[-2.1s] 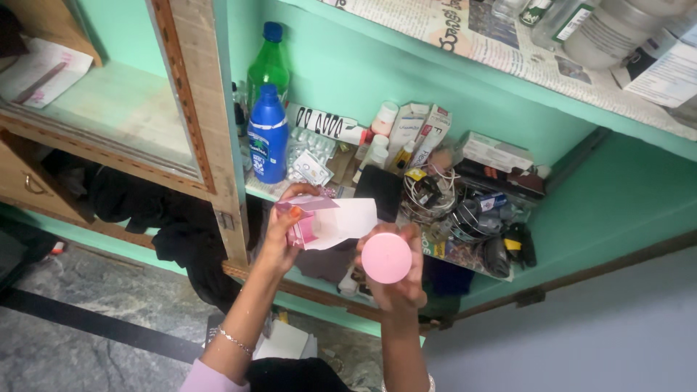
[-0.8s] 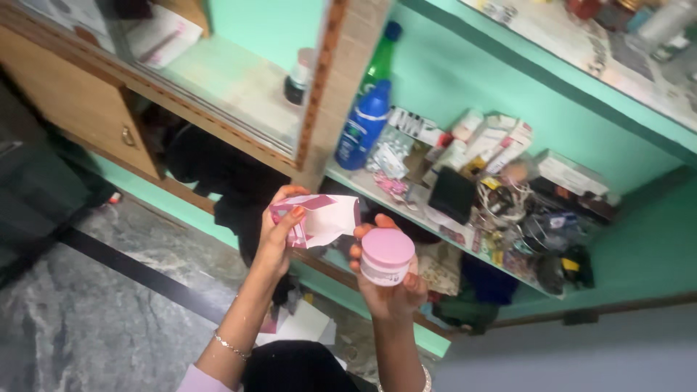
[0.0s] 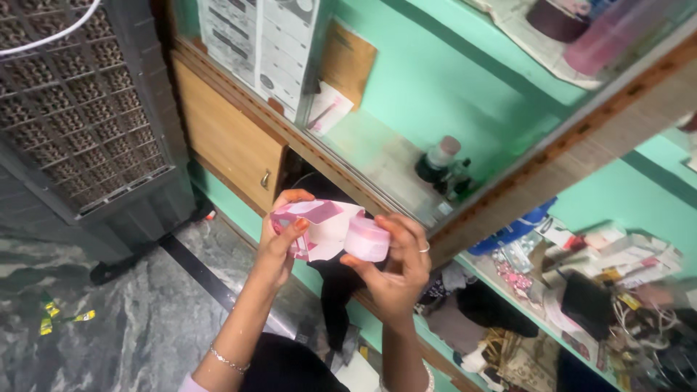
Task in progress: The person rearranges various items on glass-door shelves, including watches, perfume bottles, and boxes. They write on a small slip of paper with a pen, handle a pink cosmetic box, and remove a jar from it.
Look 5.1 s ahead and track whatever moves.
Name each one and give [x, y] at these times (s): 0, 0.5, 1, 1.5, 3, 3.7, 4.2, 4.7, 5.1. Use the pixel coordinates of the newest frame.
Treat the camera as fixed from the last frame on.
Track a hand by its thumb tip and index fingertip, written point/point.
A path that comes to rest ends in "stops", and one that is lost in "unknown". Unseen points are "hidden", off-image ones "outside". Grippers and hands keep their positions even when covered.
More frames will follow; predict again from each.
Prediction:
pink cosmetic box: [313, 229] [309, 182] [327, 147] [362, 142] [206, 62] [204, 76] [230, 83] [260, 75] [298, 92]
small pink cream jar: [367, 240] [347, 172] [345, 136] [347, 129] [257, 98] [256, 96] [266, 114] [309, 139] [323, 178]
left hand: [306, 221]/[308, 199] [330, 195]/[304, 156] [350, 159]/[337, 113] [364, 153]/[352, 112] [170, 66]/[200, 56] [147, 48]/[195, 58] [203, 69]/[237, 95] [204, 46]/[253, 47] [255, 73]/[292, 50]
right hand: [342, 257]/[380, 221] [344, 185]/[362, 157] [341, 154]/[367, 107] [344, 143]/[367, 97] [257, 107]/[264, 74] [244, 81]/[256, 66] [265, 73]/[252, 80] [317, 104]/[296, 118] [338, 142]/[310, 161]

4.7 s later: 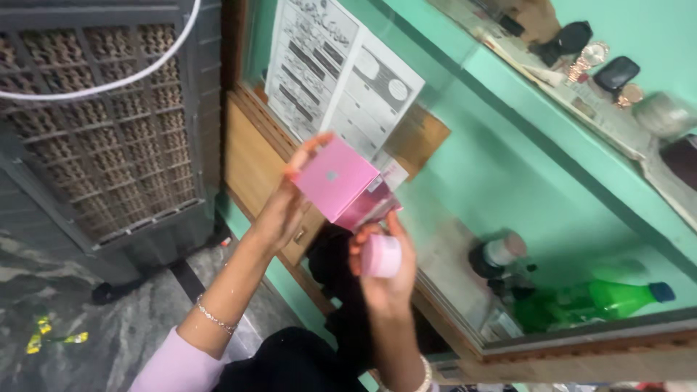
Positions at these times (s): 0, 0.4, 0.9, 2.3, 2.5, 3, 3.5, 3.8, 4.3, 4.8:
pink cosmetic box: [341, 183] [387, 220] [419, 277] [428, 275] [420, 253] [359, 212] [346, 216] [369, 240] [429, 275] [481, 318]
small pink cream jar: [381, 256] [397, 318] [426, 374] [428, 363] [416, 336] [346, 290] [348, 295] [407, 277] [455, 288] [473, 319]
left hand: [292, 161]/[338, 148] [356, 220]/[386, 167] [390, 269]/[415, 221] [414, 267]/[403, 211] [406, 280]/[400, 205] [342, 233]/[362, 180] [344, 215]/[348, 190] [361, 236]/[361, 219] [413, 271]/[421, 256] [469, 304]/[468, 302]
right hand: [395, 215]/[370, 229] [417, 271]/[385, 295] [445, 324]/[414, 352] [449, 321]/[420, 340] [439, 299]/[410, 314] [374, 259]/[345, 267] [380, 265]/[363, 251] [415, 280]/[416, 259] [440, 290]/[467, 277] [471, 332]/[511, 320]

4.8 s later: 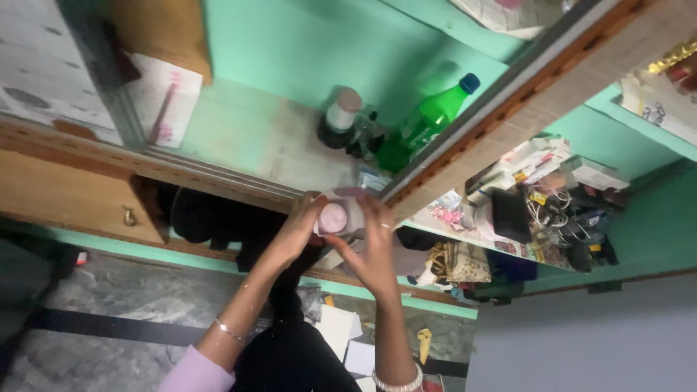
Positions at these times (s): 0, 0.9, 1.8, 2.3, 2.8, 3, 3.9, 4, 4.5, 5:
pink cosmetic box: [339, 212] [372, 233] [318, 241] [406, 257] [659, 296] outside outside outside outside outside
left hand: [324, 204]/[327, 198] [362, 222]/[372, 207] [315, 235]/[330, 202] [405, 256]/[413, 215] [677, 302]/[654, 263] outside outside outside outside outside
right hand: [331, 236]/[360, 201] [391, 236]/[383, 222] [326, 258]/[325, 234] [501, 322]/[493, 313] [629, 321]/[675, 290] [688, 300]/outside outside outside outside outside

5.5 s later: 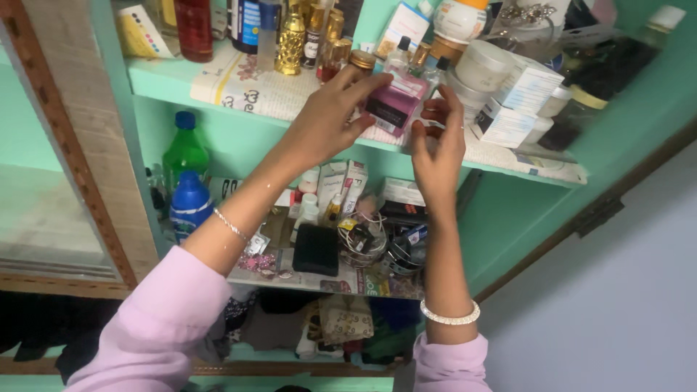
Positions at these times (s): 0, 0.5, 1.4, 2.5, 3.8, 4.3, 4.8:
pink cosmetic box: [395, 103] [400, 94] hidden hidden [384, 94] stops
translucent white round jar: [484, 65] [484, 65] [522, 39] [471, 55] stops
white and pale blue box: [529, 86] [529, 86] hidden [525, 75] [522, 173] hidden hidden
white box with black panel: [502, 124] [502, 124] [502, 124] [502, 124] [502, 124] [502, 111] [529, 122]
left hand: [374, 126]/[387, 77] [402, 118]/[396, 68] [430, 74]/[452, 45] [436, 79]/[436, 51] [510, 200]/[556, 97] [475, 143]/[490, 119] [460, 156]/[456, 151]
right hand: [414, 122]/[431, 89] [488, 128]/[489, 118] [492, 70]/[556, 7] [521, 76]/[563, 50] [559, 181]/[556, 136] [479, 131]/[531, 97] [518, 139]/[573, 115]

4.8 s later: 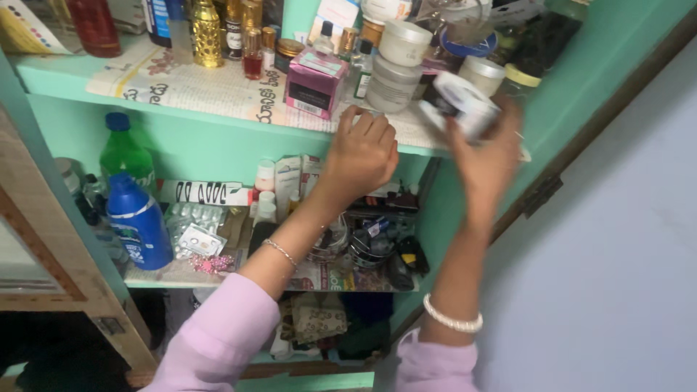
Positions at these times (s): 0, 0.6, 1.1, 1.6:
white box with black panel: [462, 107] [455, 186] hidden hidden
right hand: [452, 124]/[503, 98] [469, 203]/[507, 167] [510, 184]/[508, 193] [485, 158]/[487, 168]

